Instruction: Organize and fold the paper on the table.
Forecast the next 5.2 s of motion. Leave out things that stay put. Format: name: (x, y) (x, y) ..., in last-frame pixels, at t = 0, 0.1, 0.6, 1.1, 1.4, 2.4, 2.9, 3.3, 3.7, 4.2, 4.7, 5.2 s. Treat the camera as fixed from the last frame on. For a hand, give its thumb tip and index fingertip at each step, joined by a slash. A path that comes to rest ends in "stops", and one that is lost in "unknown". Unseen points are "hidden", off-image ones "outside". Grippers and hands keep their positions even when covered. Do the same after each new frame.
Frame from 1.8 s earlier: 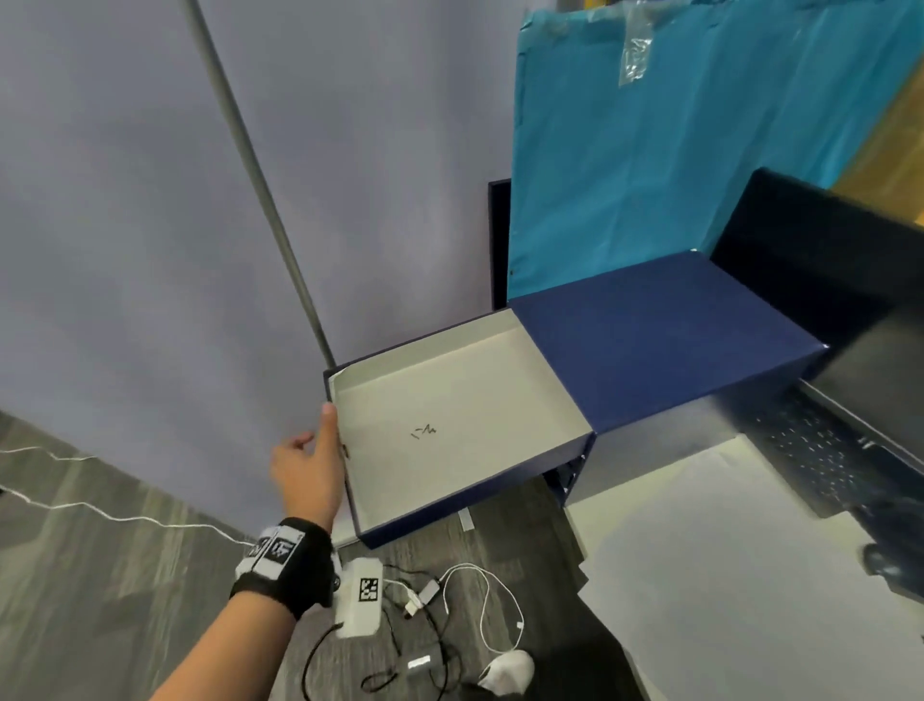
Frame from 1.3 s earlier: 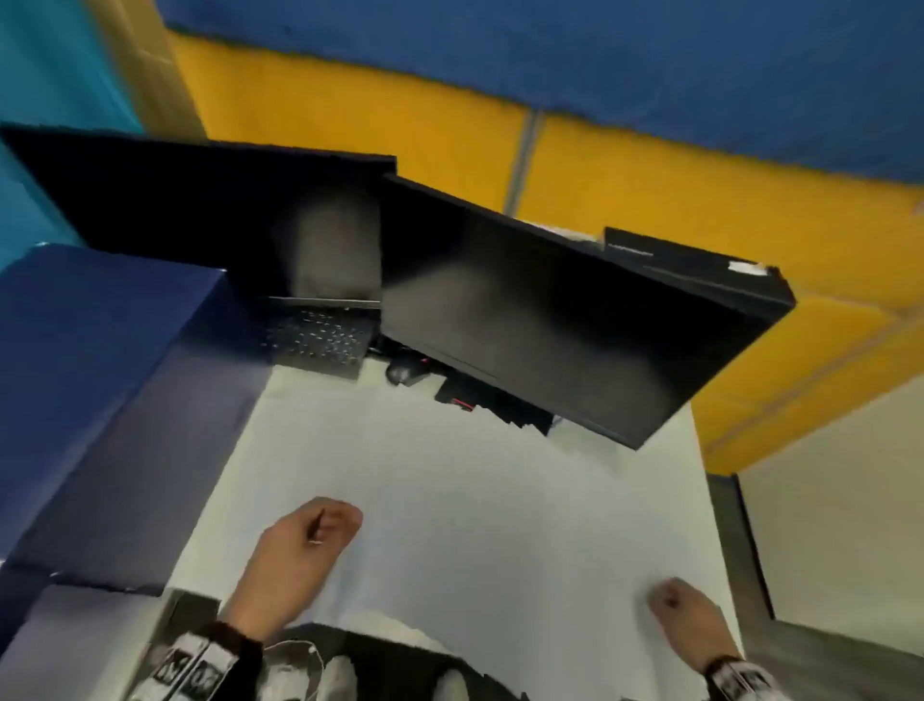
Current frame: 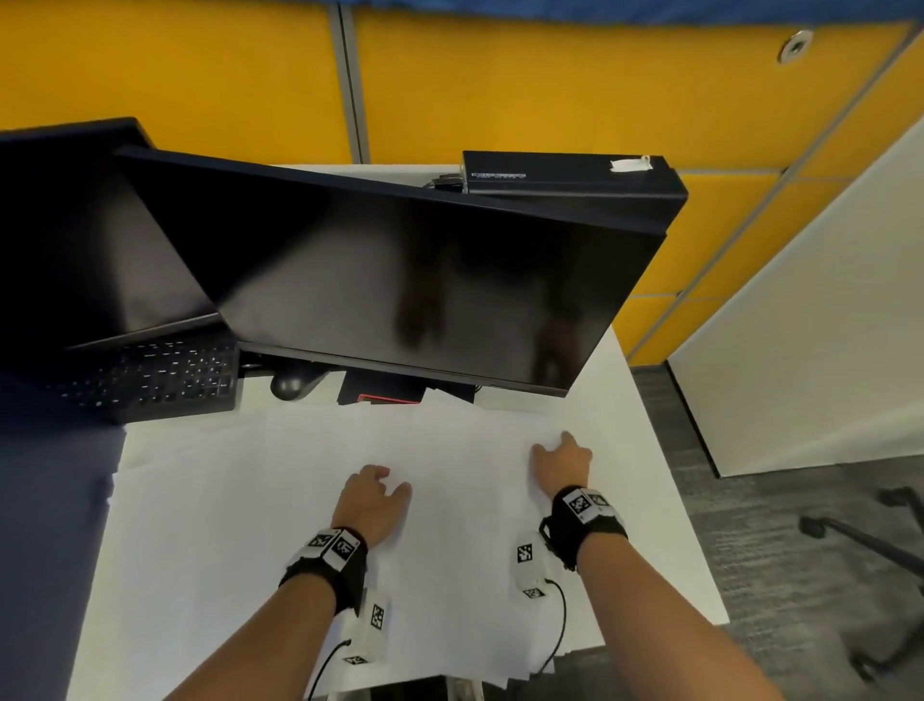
stack of white paper sheets: (361, 535) (362, 537) (352, 546) (364, 550) (348, 551) (334, 530) (351, 555) (352, 551) (351, 564) (355, 552) (318, 562) (312, 568)
left hand: (407, 484)/(386, 471) (400, 487)/(378, 473) (409, 541)/(382, 530) (280, 501)/(220, 517) (317, 499)/(293, 498) (254, 502)/(247, 496) (328, 545)/(314, 540) (296, 494)/(260, 494) (312, 544)/(288, 537) (319, 469)/(309, 472) (302, 554)/(293, 555) (261, 587)/(261, 591)
right hand: (540, 446)/(562, 440) (546, 449)/(573, 438) (549, 539)/(539, 538) (535, 476)/(568, 471) (487, 485)/(515, 472) (430, 487)/(449, 468) (493, 515)/(515, 509) (473, 471)/(493, 457) (458, 528)/(474, 512) (480, 441)/(477, 441) (489, 495)/(484, 511) (468, 536)/(484, 530)

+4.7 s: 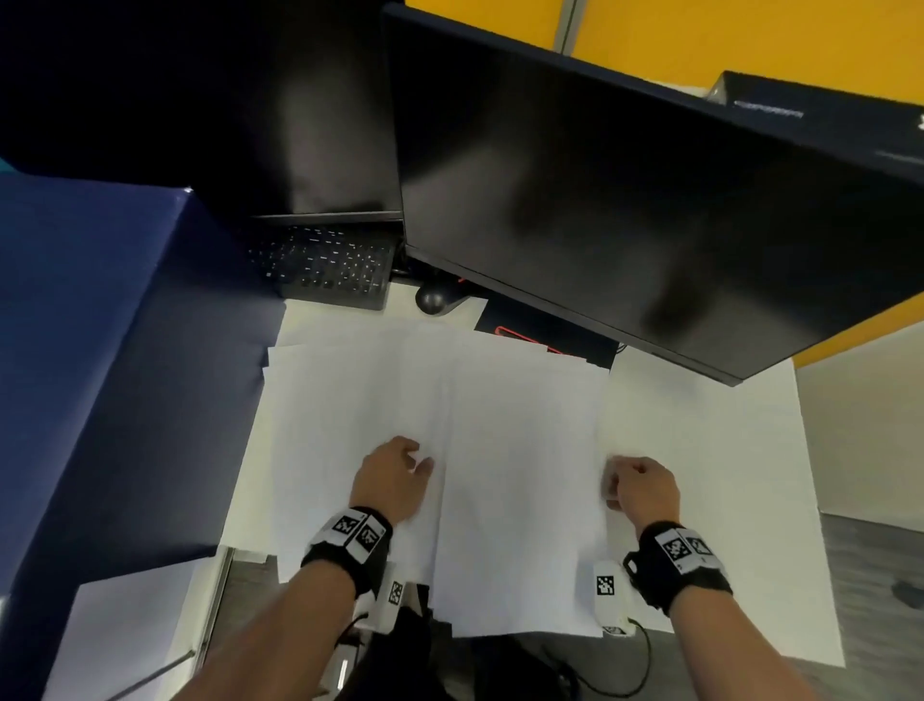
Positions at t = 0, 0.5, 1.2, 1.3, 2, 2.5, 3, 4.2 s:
stack of white paper sheets: (455, 474) (448, 475) (446, 471) (447, 473) (445, 474) (448, 471) (443, 486) (402, 477)
left hand: (430, 461)/(420, 458) (392, 478)/(387, 481) (381, 463)/(363, 463) (396, 479)/(393, 493) (380, 415)/(356, 408) (346, 423)/(325, 422) (374, 459)/(364, 455) (296, 364)/(320, 397)
right hand: (617, 462)/(606, 475) (587, 494)/(600, 493) (571, 487)/(579, 506) (552, 505)/(556, 525) (555, 432)/(569, 442) (535, 451)/(538, 446) (519, 478)/(531, 468) (495, 393)/(511, 389)

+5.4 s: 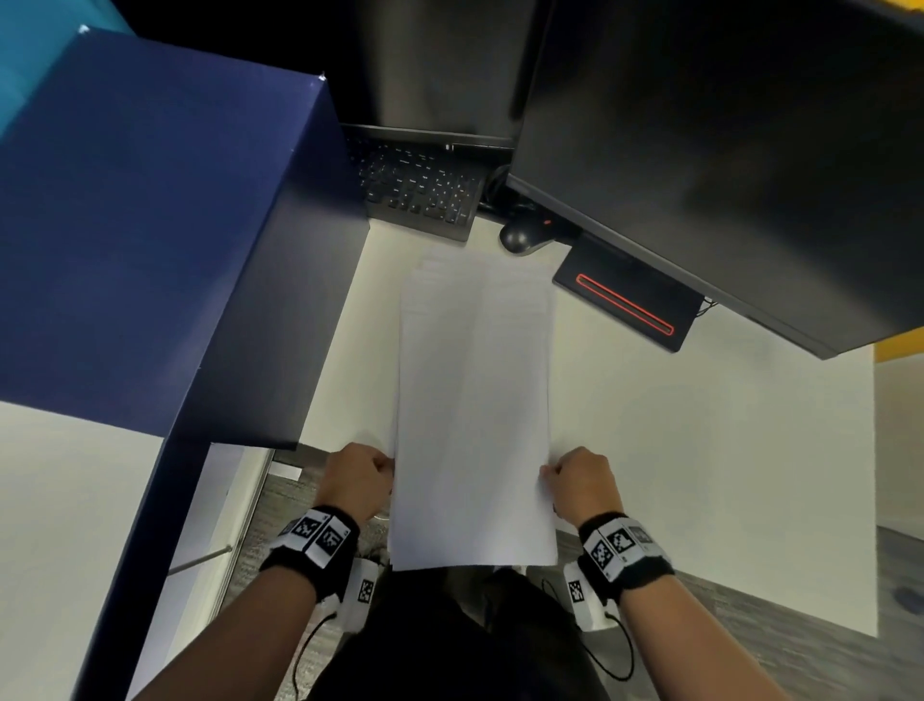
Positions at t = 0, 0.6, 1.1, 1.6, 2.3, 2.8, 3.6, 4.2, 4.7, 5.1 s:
stack of white paper sheets: (474, 409) (472, 403) (487, 346) (681, 207) (689, 247) (655, 310) (675, 332) (632, 341) (653, 321) (652, 310)
left hand: (390, 465)/(392, 488) (452, 364)/(410, 359) (432, 368)/(433, 344) (535, 264)/(524, 276) (552, 286)/(539, 283) (567, 312)/(574, 279) (625, 235)/(588, 279) (587, 341)/(562, 313) (606, 309)/(589, 277) (616, 292)/(582, 252)
right hand: (545, 466)/(553, 491) (497, 383)/(543, 377) (525, 379)/(535, 348) (702, 299)/(748, 272) (724, 320)/(773, 282) (703, 332)/(735, 292) (779, 298)/(748, 328) (684, 351)/(715, 322) (690, 340)/(725, 303) (700, 331)/(721, 312)

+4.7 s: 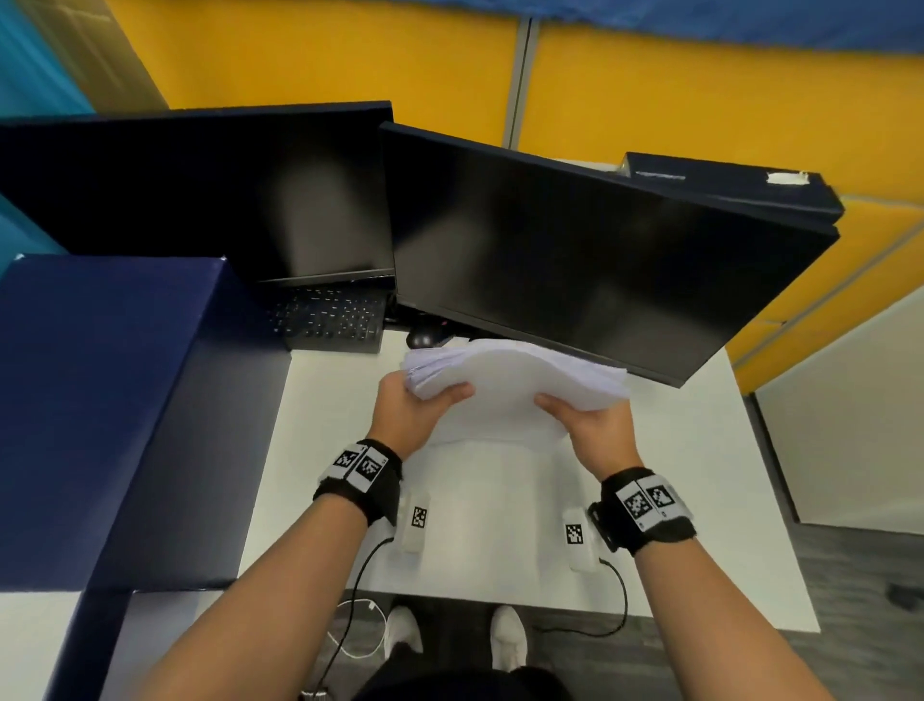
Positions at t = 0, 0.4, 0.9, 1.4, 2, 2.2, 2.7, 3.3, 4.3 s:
stack of white paper sheets: (508, 390) (507, 382) (514, 382) (477, 378) (486, 373) (497, 355) (507, 382) (504, 402) (503, 379)
left hand: (471, 389)/(455, 366) (472, 374)/(443, 349) (440, 315)/(452, 328) (475, 363)/(467, 316) (388, 360)/(385, 331) (409, 378)/(402, 372) (426, 396)/(417, 378) (429, 407)/(417, 394) (420, 387)/(411, 376)
right hand: (539, 399)/(552, 365) (547, 390)/(561, 372) (599, 320)/(584, 341) (512, 347)/(509, 342) (577, 389)/(582, 363) (583, 391)/(583, 383) (581, 409)/(592, 396) (571, 417)/(585, 406) (584, 392)/(593, 383)

